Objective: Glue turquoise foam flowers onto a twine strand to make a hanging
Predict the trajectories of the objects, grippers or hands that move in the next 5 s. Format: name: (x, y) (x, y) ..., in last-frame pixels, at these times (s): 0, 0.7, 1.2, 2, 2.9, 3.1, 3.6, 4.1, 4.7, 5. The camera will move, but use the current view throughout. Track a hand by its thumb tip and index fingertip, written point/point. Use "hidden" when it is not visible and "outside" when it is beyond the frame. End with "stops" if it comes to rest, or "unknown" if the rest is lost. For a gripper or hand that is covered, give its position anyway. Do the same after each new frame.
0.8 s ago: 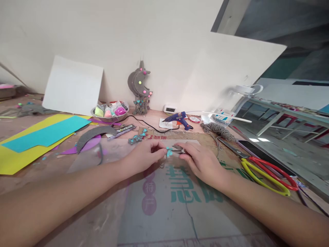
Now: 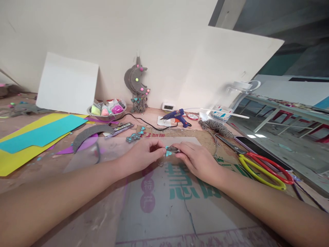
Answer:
turquoise foam flower on twine: (168, 152) (168, 148) (169, 149) (168, 150) (170, 149) (169, 147) (165, 143) (165, 142) (163, 140) (162, 140)
pink thread snips: (176, 150) (179, 143) (174, 143) (174, 143) (174, 143) (174, 143) (174, 143) (174, 143) (174, 143) hidden
blue hot glue gun: (176, 115) (176, 115) (176, 115) (176, 115) (176, 115) (176, 115) (176, 115) (175, 115) (199, 131) (198, 150)
left hand: (165, 151)/(163, 156) (165, 148)/(161, 154) (166, 148)/(165, 157) (166, 149)/(163, 155) (167, 149)/(164, 157) (166, 147)/(161, 154) (165, 142)/(161, 149) (165, 142)/(161, 148) (162, 140)/(158, 147) (162, 140)/(158, 146)
right hand: (178, 154)/(172, 148) (181, 145)/(176, 134) (173, 151)/(172, 157) (168, 158)/(170, 162) (174, 149)/(174, 156) (176, 148)/(176, 156) (189, 127)/(189, 123) (177, 121)/(179, 120) (191, 139)/(190, 139) (190, 155)/(189, 155)

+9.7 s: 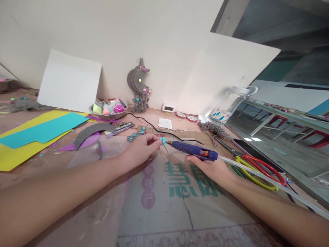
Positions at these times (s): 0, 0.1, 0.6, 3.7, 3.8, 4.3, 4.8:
blue hot glue gun: (194, 150) (194, 150) (204, 125) (178, 118) stops
left hand: (164, 141)/(158, 147) (164, 140)/(158, 146) (164, 141)/(158, 147) (165, 142)/(160, 148) (165, 142)/(159, 148) (164, 142)/(159, 147) (163, 147)/(160, 154)
right hand: (187, 155)/(188, 154) (188, 155)/(189, 155) (198, 129)/(194, 132) outside (202, 194)/(205, 205) (168, 155)/(165, 144) (174, 147)/(172, 147)

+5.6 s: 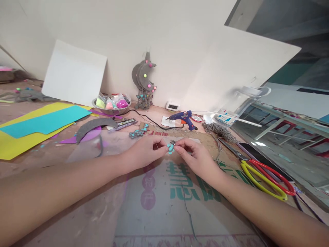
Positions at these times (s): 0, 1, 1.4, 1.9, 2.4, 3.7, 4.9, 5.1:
left hand: (167, 148)/(165, 154) (168, 150)/(163, 155) (167, 152)/(163, 157) (169, 149)/(166, 155) (169, 150)/(163, 156) (167, 139)/(163, 146) (170, 142)/(163, 147) (170, 143)/(164, 149)
right hand: (177, 146)/(175, 150) (175, 148)/(174, 150) (175, 148)/(172, 150) (176, 145)/(177, 152) (174, 146)/(175, 152) (179, 144)/(179, 150) (180, 144)/(182, 153) (176, 146)/(177, 156)

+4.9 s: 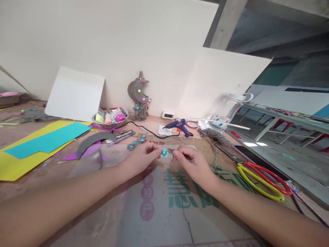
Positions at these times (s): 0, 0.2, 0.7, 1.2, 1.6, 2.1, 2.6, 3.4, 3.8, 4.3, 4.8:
turquoise foam flower on twine: (164, 153) (165, 155) (165, 151) (166, 154) (166, 156) (165, 157) (165, 161) (166, 159) (168, 160) (168, 157) (167, 157)
left hand: (164, 151)/(159, 157) (164, 152)/(160, 159) (163, 151)/(160, 155) (164, 159)/(162, 163) (163, 160)/(164, 161) (162, 161)/(163, 163) (165, 161)/(164, 164) (165, 161)/(162, 163) (167, 161)/(164, 163) (154, 138)/(151, 143) (156, 145)/(152, 155)
right hand: (174, 153)/(177, 161) (170, 155)/(172, 164) (171, 155)/(170, 163) (171, 155)/(171, 161) (171, 157)/(171, 162) (170, 159)/(169, 163) (170, 160)/(169, 164) (169, 160)/(168, 163) (170, 159)/(169, 163) (171, 154)/(172, 161) (171, 156)/(173, 165)

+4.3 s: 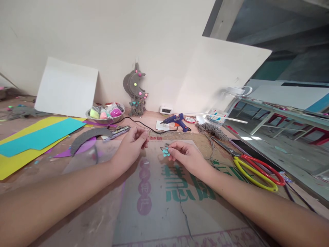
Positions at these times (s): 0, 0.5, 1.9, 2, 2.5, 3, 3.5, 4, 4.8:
turquoise foam flower on twine: (166, 152) (165, 152) (180, 134) (178, 135) (176, 137) (175, 137) (174, 138) (173, 139) (169, 144)
left hand: (151, 133)/(147, 138) (154, 140)/(150, 150) (153, 145)/(157, 141) (151, 144)/(156, 140) (159, 142)/(155, 148) (154, 147)/(155, 147) (159, 142)/(158, 146) (159, 143)/(158, 141) (161, 148)/(160, 146)
right hand: (168, 149)/(169, 155) (169, 150)/(170, 160) (183, 134)/(184, 143) (182, 134)/(182, 144) (180, 136)/(181, 145) (179, 136)/(179, 145) (178, 137)/(178, 145) (177, 138)/(178, 146) (174, 143)/(175, 152)

